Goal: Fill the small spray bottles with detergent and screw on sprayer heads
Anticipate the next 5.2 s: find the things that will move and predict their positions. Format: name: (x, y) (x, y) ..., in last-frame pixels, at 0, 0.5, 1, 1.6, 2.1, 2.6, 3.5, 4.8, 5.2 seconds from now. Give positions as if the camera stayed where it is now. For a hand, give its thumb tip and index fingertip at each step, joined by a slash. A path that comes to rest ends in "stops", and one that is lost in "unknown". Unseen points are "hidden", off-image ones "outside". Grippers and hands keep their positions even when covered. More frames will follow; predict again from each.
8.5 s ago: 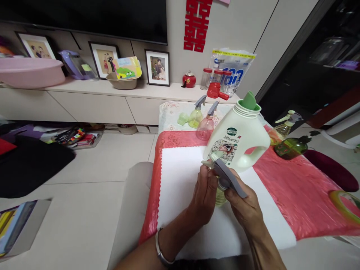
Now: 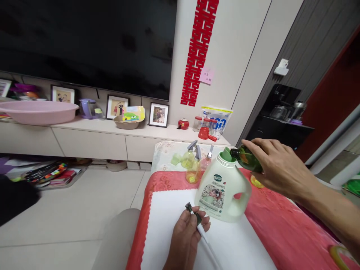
dark green bottle: (250, 159) (249, 149) (244, 141) (247, 148) (268, 207) (214, 254) (203, 247) stops
black pump head with tube: (195, 215) (196, 216) (196, 216) (196, 217) (186, 209) (172, 198) (203, 226) (212, 237) (211, 233)
left hand: (196, 212)/(198, 209) (198, 214)/(200, 211) (198, 215)/(201, 211) (197, 214)/(199, 211) (187, 204)/(188, 201) (173, 196)/(173, 186) (202, 233)/(206, 220) (207, 251)/(202, 220) (209, 253)/(201, 220)
right hand: (254, 165)/(243, 143) (257, 152)/(234, 146) (244, 147)/(230, 142) (252, 150)/(234, 144) (266, 227)/(269, 177) outside/(215, 225) (193, 260)/(204, 218) (211, 242)/(208, 228) (210, 239)/(208, 227)

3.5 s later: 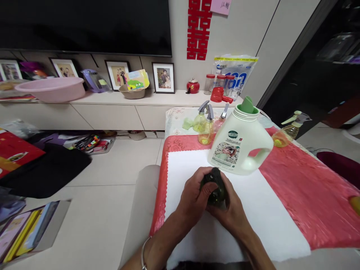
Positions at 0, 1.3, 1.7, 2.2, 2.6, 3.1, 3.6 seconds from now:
black pump head with tube: (215, 176) (224, 183) (223, 181) (225, 178) (227, 180) (226, 180) (223, 180)
left hand: (214, 181)/(218, 171) (219, 194)/(214, 172) (220, 195)/(213, 172) (223, 197)/(214, 173) (223, 198)/(213, 172) stops
right hand: (206, 199)/(216, 171) (222, 188)/(220, 178) (221, 185)/(220, 177) (217, 187)/(224, 175) (219, 189)/(221, 170) (223, 187)/(236, 160) (220, 187)/(232, 162)

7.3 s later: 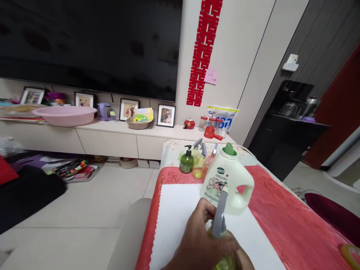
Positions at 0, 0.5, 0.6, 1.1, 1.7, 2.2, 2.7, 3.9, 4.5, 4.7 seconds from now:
clear yellow spray bottle: hidden hidden hidden (278, 197) (253, 152) (252, 142) (251, 134) (240, 240) (212, 229) (209, 230)
grey sprayer head with tube: (220, 214) (219, 207) (209, 194) (189, 182) (196, 193) (196, 194) (196, 195) (185, 189) (197, 193) (200, 196)
left hand: (239, 250)/(219, 222) (234, 233)/(215, 214) (223, 210)/(206, 200) (194, 184)/(191, 182) (202, 196)/(201, 196) (200, 198)/(200, 198) (200, 198)/(201, 199) (191, 191)/(189, 188) (203, 205)/(203, 199) (206, 209)/(206, 201)

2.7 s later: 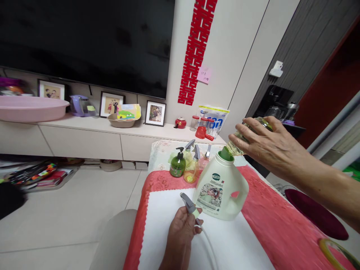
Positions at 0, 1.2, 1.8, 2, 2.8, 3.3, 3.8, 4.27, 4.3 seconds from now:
clear yellow spray bottle: (247, 137) (238, 255) (209, 246) (205, 248) (206, 242) (207, 245) stops
grey sprayer head with tube: (190, 204) (177, 200) (191, 206) (194, 209) (217, 222) (217, 222) (217, 226) (214, 234) (214, 234)
left hand: (195, 210)/(195, 209) (184, 203)/(182, 198) (200, 222)/(199, 212) (203, 226)/(202, 214) (214, 237)/(209, 216) (212, 234)/(217, 222) (207, 229)/(208, 222) (206, 229)/(212, 226) (208, 231)/(213, 226)
right hand: (246, 139)/(235, 137) (238, 268)/(236, 228) (205, 256)/(213, 219) (198, 254)/(209, 218) (223, 238)/(214, 220) (215, 241)/(213, 225) (208, 240)/(212, 221) stops

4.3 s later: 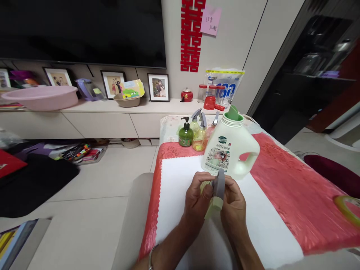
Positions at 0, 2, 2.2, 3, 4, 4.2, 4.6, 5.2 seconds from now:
pale green detergent jug: (230, 146) (230, 146) (230, 146) (230, 146) (233, 154) stops
clear yellow spray bottle: (209, 196) (213, 198) (214, 198) (189, 162) (190, 146) (190, 147) stops
grey sprayer head with tube: (219, 187) (217, 179) (215, 179) (185, 143) (189, 129) stops
left hand: (211, 184)/(217, 181) (212, 185)/(213, 175) (208, 185)/(209, 177) (195, 172)/(188, 152) (196, 153)/(187, 139) (196, 156)/(185, 141) (189, 186)/(190, 172) (193, 213)/(195, 238)
right hand: (212, 193)/(216, 179) (221, 188)/(215, 176) (217, 188)/(213, 177) (253, 189)/(255, 176) (247, 150)/(249, 157) (246, 149)/(248, 156) (255, 183)/(258, 175) (222, 226)/(217, 241)

